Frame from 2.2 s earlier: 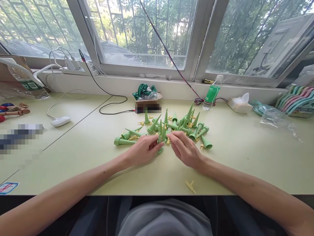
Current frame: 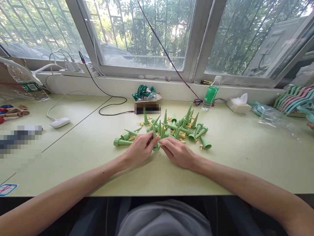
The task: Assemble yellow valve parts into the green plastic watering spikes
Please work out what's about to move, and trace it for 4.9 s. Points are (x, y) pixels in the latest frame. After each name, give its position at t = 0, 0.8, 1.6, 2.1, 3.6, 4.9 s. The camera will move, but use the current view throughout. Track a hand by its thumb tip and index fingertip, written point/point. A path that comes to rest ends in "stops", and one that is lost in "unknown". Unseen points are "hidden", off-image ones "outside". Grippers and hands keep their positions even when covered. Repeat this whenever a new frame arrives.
left hand: (158, 137)/(150, 145) (159, 139)/(150, 146) (159, 141)/(152, 148) (160, 142)/(156, 147) (160, 143)/(155, 148) (159, 141)/(152, 148)

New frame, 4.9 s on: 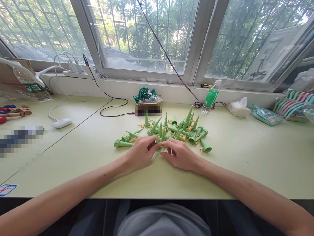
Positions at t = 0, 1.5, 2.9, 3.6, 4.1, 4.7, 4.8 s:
left hand: (159, 143)/(152, 150) (164, 154)/(164, 149) (162, 150)/(161, 149) (164, 151)/(163, 150) (164, 149)/(162, 148) (164, 153)/(159, 154) (163, 155)/(161, 154)
right hand: (162, 153)/(160, 149) (168, 144)/(165, 148) (166, 145)/(169, 151) (167, 145)/(171, 153) (166, 144)/(171, 150) (164, 148)/(172, 153) (165, 147)/(173, 155)

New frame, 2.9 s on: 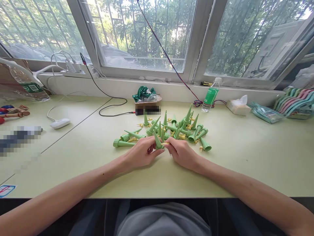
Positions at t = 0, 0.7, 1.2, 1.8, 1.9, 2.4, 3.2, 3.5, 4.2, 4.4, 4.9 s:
green plastic watering spike: (158, 142) (159, 145) (158, 142) (158, 142) (159, 146) (160, 145) (160, 147) (159, 147) (158, 150) (158, 152) (161, 154)
left hand: (162, 149)/(160, 148) (164, 151)/(162, 149) (163, 149)/(161, 147) (163, 152)/(159, 153) (163, 155)/(160, 154) (163, 152)/(160, 152) (162, 150)/(164, 146) (162, 149)/(163, 140) (163, 144)/(161, 141) (162, 144)/(160, 141) (163, 148)/(158, 144)

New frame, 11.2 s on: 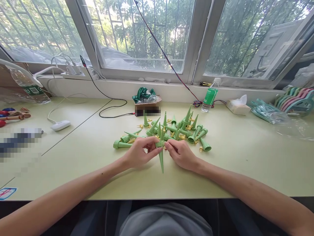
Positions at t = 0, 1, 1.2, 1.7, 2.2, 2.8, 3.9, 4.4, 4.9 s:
green plastic watering spike: (161, 155) (161, 155) (161, 155) (161, 156) (161, 155) (157, 154) (157, 155) (158, 153) (156, 149)
left hand: (162, 148)/(159, 147) (162, 149)/(160, 148) (162, 149)/(160, 148) (162, 149)/(160, 148) (162, 150)/(161, 148) (161, 145)/(158, 146) (161, 148)/(160, 145) (162, 145)/(162, 141) (161, 140)/(157, 141)
right hand: (165, 144)/(171, 153) (166, 144)/(171, 153) (166, 143)/(171, 153) (166, 144)/(169, 154) (166, 143)/(170, 154) (164, 150)/(165, 150) (164, 151)/(170, 158) (165, 146)/(169, 154) (164, 149)/(161, 145)

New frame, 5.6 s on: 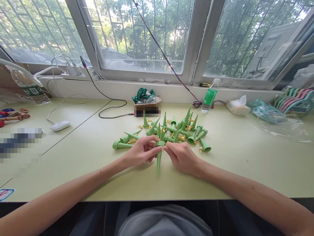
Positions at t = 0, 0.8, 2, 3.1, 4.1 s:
right hand: (165, 148)/(172, 156) (165, 147)/(163, 142) (164, 148)/(166, 150) (164, 146)/(167, 152) (165, 149)/(172, 156)

